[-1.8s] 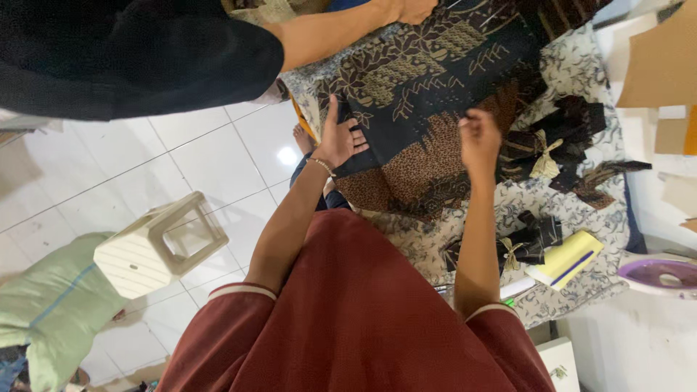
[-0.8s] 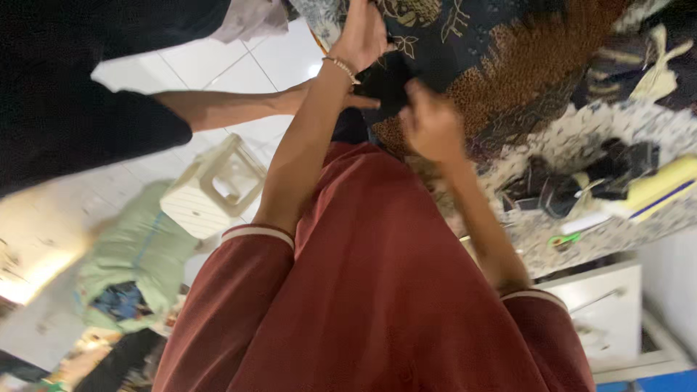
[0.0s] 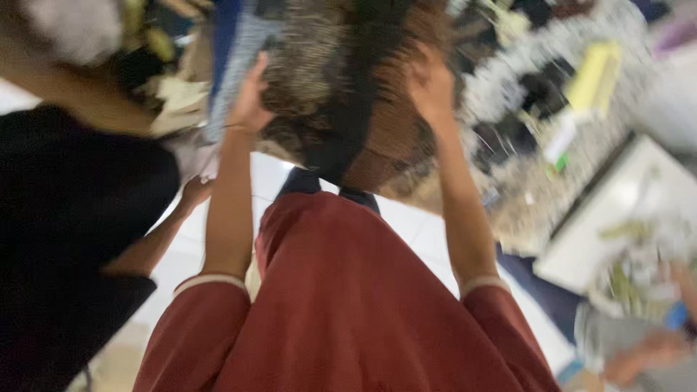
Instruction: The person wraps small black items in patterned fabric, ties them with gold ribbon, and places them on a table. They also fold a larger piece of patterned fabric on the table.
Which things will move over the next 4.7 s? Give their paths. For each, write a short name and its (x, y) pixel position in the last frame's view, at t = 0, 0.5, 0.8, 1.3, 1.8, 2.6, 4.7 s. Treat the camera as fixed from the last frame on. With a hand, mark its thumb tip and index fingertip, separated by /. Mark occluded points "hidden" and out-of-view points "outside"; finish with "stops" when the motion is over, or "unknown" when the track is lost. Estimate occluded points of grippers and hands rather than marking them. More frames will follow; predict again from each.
leaf-patterned batik fabric with brown band: (348, 87) (345, 89) (341, 93) (327, 87) (317, 66) (293, 86) hidden
small white tailor's chalk: hidden (532, 203) (535, 199) (475, 186) hidden hidden (413, 193)
left hand: (263, 57)/(263, 61) (283, 78)/(267, 82) (273, 56)/(266, 59) (206, 49)/(199, 44) (214, 39)/(211, 44) outside (422, 91)/outside
right hand: (410, 68)/(419, 45) (522, 195)/(539, 199) (528, 196)/(538, 195) (468, 190)/(473, 187) (431, 151)/(439, 145) (371, 39)/(375, 33) (687, 113)/(687, 85)

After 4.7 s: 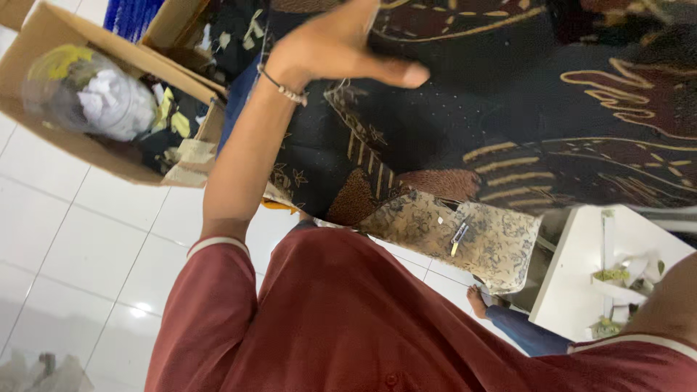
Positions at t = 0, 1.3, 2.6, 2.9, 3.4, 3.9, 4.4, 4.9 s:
black batik panel with gold stripes: (501, 109) (313, 252) (341, 242) (391, 239) (435, 173) (459, 178) (426, 158) (426, 158)
small white tailor's chalk: (440, 220) (440, 220) (440, 220) (440, 220) (440, 220) (440, 220) (395, 219) (375, 216)
left hand: (413, 95)/(428, 18) (238, 264)/(242, 265) (273, 222)/(278, 211) (406, 217)/(410, 212) (495, 132)/(483, 121) (496, 151)/(501, 136) (383, 200)/(386, 173) (271, 192)/(255, 172)
right hand: (622, 115)/(615, 99) (386, 302)/(388, 291) (412, 302)/(416, 291) (400, 275)/(411, 253) (440, 193)/(442, 210) (483, 184)/(475, 180) (393, 225)/(398, 213) (373, 217)/(377, 216)

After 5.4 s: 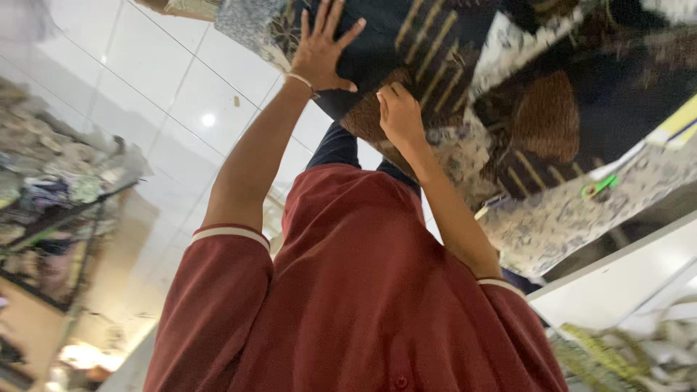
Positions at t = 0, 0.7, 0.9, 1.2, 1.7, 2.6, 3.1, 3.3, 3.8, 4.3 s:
black batik panel with chalk cross: (397, 54) (397, 54) (397, 54) (397, 54) (440, 32) (460, 25) (393, 98) (375, 87) (365, 99) (547, 115)
small white tailor's chalk: (380, 96) hidden hidden hidden hidden (507, 188) stops
left hand: (354, 90)/(361, 21) (370, 87)/(398, 14) (371, 87)/(402, 11) (397, 43)/outside outside outside outside/(282, 18) (288, 40)/(282, 54) (375, 109)/(346, 100) (543, 5)/outside
right hand: (382, 96)/(381, 96) (398, 67)/(396, 61) (426, 91)/(418, 85) (488, 150)/(490, 138) (506, 133)/(518, 133) (547, 95)/(557, 76) (500, 153)/(519, 132) (468, 170)/(486, 146) (372, 144)/(402, 100) (539, 99)/(515, 99)

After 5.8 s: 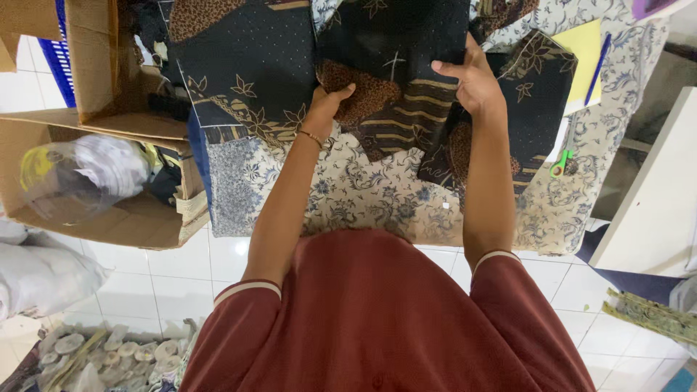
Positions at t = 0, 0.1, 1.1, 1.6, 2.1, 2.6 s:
black batik panel with chalk cross: (392, 71) (394, 62) (311, 92) stops
black batik panel with gold flowers: (245, 65) (245, 65) (245, 65) (268, 29) outside (322, 6)
left hand: (356, 84)/(319, 86) (355, 76)/(320, 76) (243, 117)/(240, 115) (231, 55)/(220, 80) (295, 51)/(282, 25) (278, 110)/(285, 96)
right hand: (436, 65)/(462, 26) (438, 63)/(459, 13) (389, 147)/(410, 121) (335, 171)/(336, 146) (321, 57)/(334, 36) outside

